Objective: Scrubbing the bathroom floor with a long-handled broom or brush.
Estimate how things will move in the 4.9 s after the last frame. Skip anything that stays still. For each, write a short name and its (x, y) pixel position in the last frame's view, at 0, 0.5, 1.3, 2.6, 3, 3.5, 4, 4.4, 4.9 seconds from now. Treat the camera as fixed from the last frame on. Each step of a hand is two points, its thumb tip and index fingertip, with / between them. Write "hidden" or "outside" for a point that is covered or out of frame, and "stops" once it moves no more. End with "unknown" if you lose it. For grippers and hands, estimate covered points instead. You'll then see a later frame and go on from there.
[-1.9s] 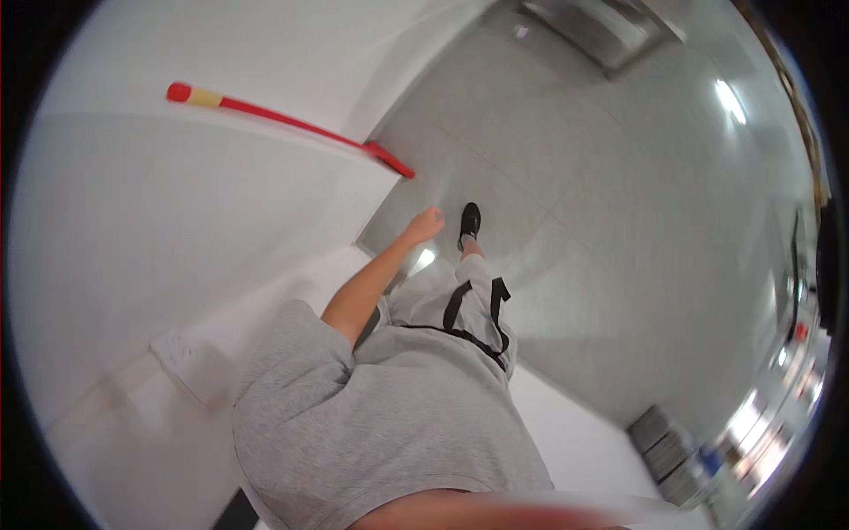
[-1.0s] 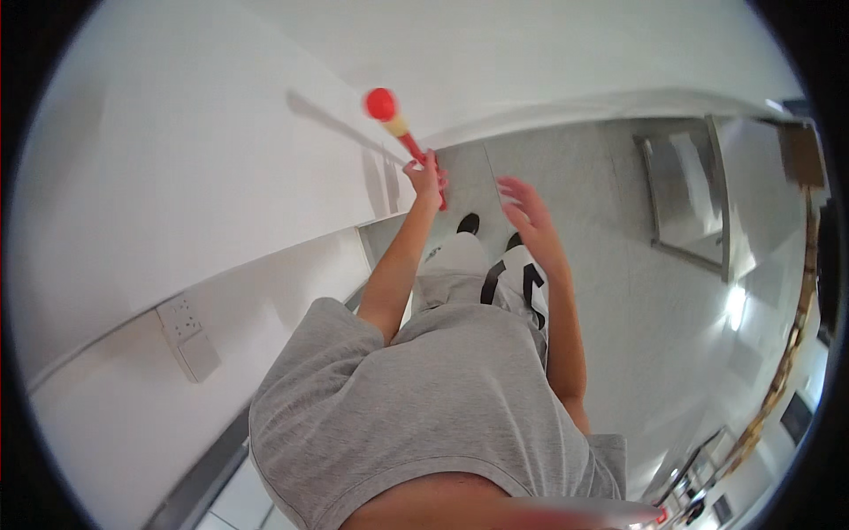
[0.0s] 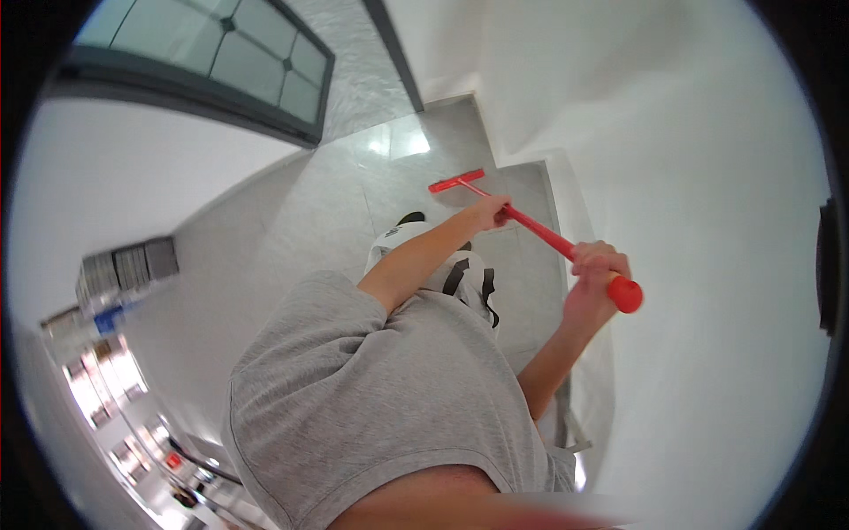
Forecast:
red long-handled broom: (512, 213) (304, 157) (294, 67) outside outside outside outside outside outside
metal-handled floor squeegee: hidden (419, 33) (419, 33) (419, 33) (419, 33) (419, 33) (419, 33) (420, 25) (402, 3)
left hand: (512, 201)/(509, 205) (378, 145)/(384, 151) (356, 102)/(356, 99) outside outside outside outside outside outside
right hand: (597, 257)/(593, 266) (343, 208)/(339, 195) (307, 118)/(302, 111) outside outside outside outside (412, 7)/(418, 7) outside

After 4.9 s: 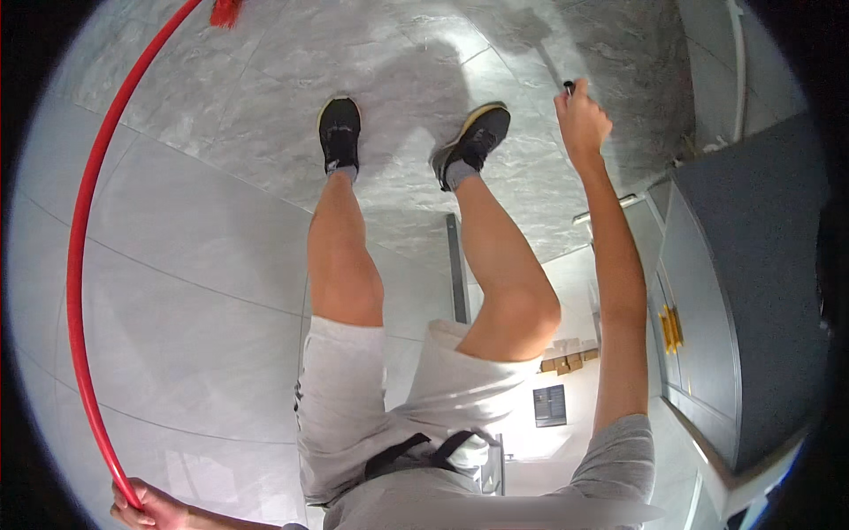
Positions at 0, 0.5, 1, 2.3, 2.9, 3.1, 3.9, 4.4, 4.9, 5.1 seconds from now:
red long-handled broom: (80, 219) (118, 396) (149, 527) outside outside outside hidden outside (518, 461) (574, 461)
metal-handled floor squeegee: (584, 135) (632, 304) (644, 381) (647, 498) stops
left hand: (110, 495)/(138, 514) (119, 481)/(135, 473) unknown
right hand: (569, 95)/(581, 94) (602, 313)/(608, 307) (628, 367)/(629, 363) (600, 391)/(597, 375) unknown

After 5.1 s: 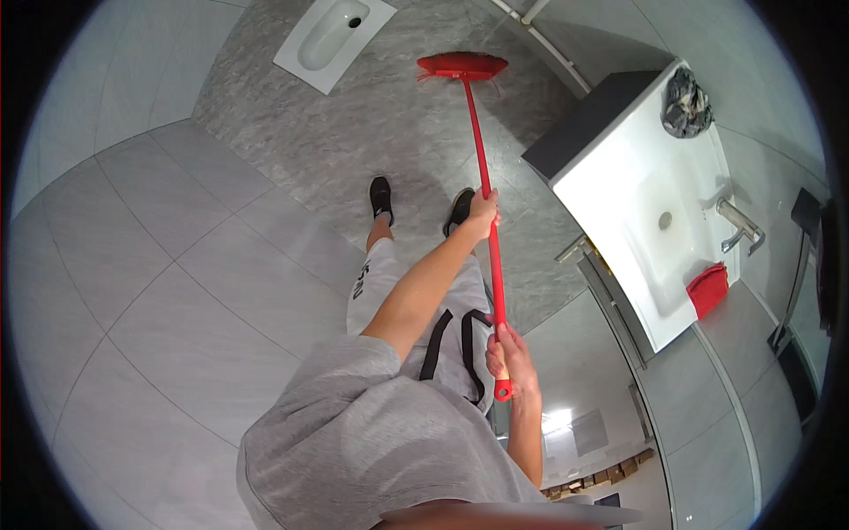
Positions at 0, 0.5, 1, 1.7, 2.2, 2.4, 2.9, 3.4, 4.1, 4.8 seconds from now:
red long-handled broom: (491, 219) (485, 216) (480, 233) (471, 195) (485, 226) (480, 214) (470, 199) (476, 217) (468, 199) (476, 223)
left hand: (496, 189)/(494, 192) (490, 186)/(489, 191) (492, 209)/(490, 211) (487, 170)/(483, 173) (498, 199)/(495, 199) (495, 183)/(492, 186) (485, 172)/(481, 174) (492, 196)/(488, 196) (487, 169)/(481, 171) (494, 199)/(488, 197)
right hand: (504, 326)/(490, 319) (493, 325)/(481, 319) (478, 341)/(465, 335) (472, 307)/(458, 301) (483, 331)/(470, 326) (476, 319)/(462, 313) (470, 305)/(455, 298) (473, 330)/(461, 322) (458, 308)/(444, 301) (462, 331)/(448, 324)

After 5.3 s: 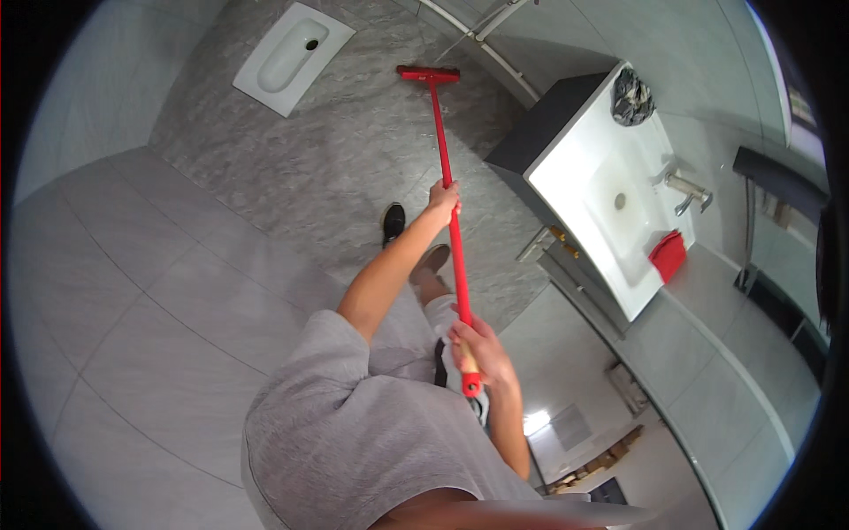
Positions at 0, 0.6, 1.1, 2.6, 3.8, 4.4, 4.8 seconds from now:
red long-handled broom: (451, 205) (467, 191) (459, 151) (552, 98) (433, 66) (397, 106) (411, 147)
left hand: (458, 180)/(455, 184) (463, 175)/(463, 178) (438, 128)/(437, 132) (491, 90)/(493, 95) (448, 96)/(444, 96) (402, 98)/(399, 97) (424, 136)/(419, 140)
right hand: (463, 318)/(452, 310) (524, 293)/(515, 265) (579, 243)/(552, 228) (734, 154)/(709, 159) (529, 169)/(500, 152) (460, 238)/(429, 213) (484, 347)/(451, 319)

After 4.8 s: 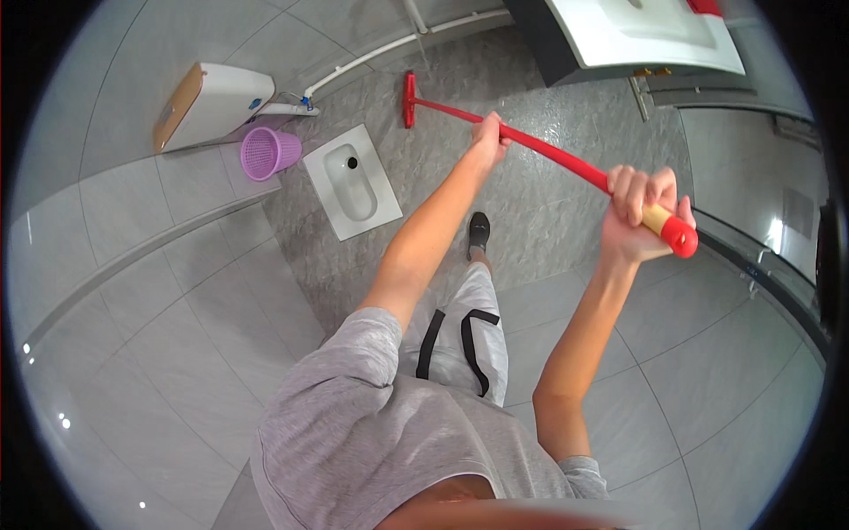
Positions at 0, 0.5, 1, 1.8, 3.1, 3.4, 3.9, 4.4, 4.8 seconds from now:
red long-handled broom: (504, 131) (440, 188) (426, 226) (521, 282) (351, 189) (370, 175) (372, 158) (356, 161) (371, 169)
left hand: (497, 116)/(498, 121) (465, 163)/(469, 165) (452, 190)/(455, 195) (530, 236)/(526, 238) (385, 154)/(392, 161) (422, 149)/(427, 154) (412, 130)/(417, 133) (358, 138)/(359, 145) (373, 143)/(371, 150)
right hand: (694, 201)/(658, 205) (524, 315)/(493, 312) (509, 391)/(477, 381) (594, 455)/(558, 446) (405, 312)/(381, 311) (356, 297)/(342, 291) (409, 287)/(391, 294) outside outside

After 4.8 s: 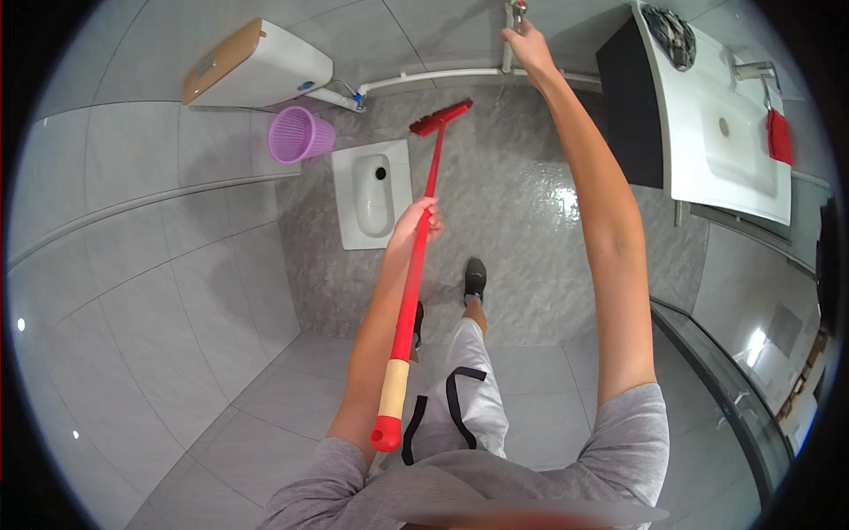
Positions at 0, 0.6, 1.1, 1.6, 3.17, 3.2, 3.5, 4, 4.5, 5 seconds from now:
red long-handled broom: (424, 223) (473, 267) (529, 340) (572, 342) (696, 360) (696, 362) (674, 369) (693, 383) (646, 351) (626, 331)
dark-framed glass door: (723, 378) (723, 378) (723, 378) (723, 378) (723, 378) (723, 378) (723, 378) (723, 378) (742, 421) hidden
small metal tap handle: (519, 12) hidden hidden (539, 18) stops
left hand: (437, 196)/(431, 202) (478, 233)/(473, 235) (539, 294)/(535, 295) (544, 291)/(541, 294) (666, 314)/(660, 317) (666, 314)/(660, 317) (640, 318)/(637, 323) (656, 341)/(657, 343) (655, 337)/(656, 336) (634, 322)/(636, 321)
right hand: (505, 34)/(519, 21) (569, 416)/(506, 435) outside/(539, 529) (669, 455)/(627, 463) (741, 456)/(707, 470) (738, 462)/(703, 475) (729, 473)/(695, 487) (736, 468)/(718, 476) (742, 463)/(747, 460) (737, 485)/(737, 463)

